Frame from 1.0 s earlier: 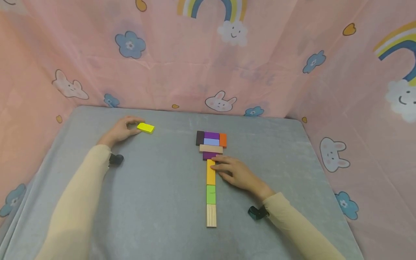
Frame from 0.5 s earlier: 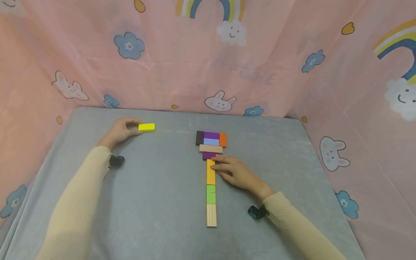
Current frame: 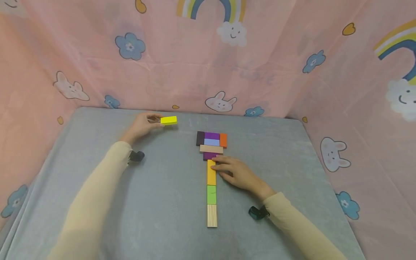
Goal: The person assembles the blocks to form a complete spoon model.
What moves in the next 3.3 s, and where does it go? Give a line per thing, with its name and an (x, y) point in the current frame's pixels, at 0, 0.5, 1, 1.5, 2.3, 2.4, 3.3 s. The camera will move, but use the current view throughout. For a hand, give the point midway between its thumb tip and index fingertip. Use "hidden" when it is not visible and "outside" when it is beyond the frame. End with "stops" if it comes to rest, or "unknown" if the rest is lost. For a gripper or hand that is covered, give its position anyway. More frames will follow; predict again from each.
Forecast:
yellow rectangular block: (169, 121) (196, 124) (209, 126) (213, 129) stops
left hand: (171, 122) (197, 124) (211, 124) (214, 127) unknown

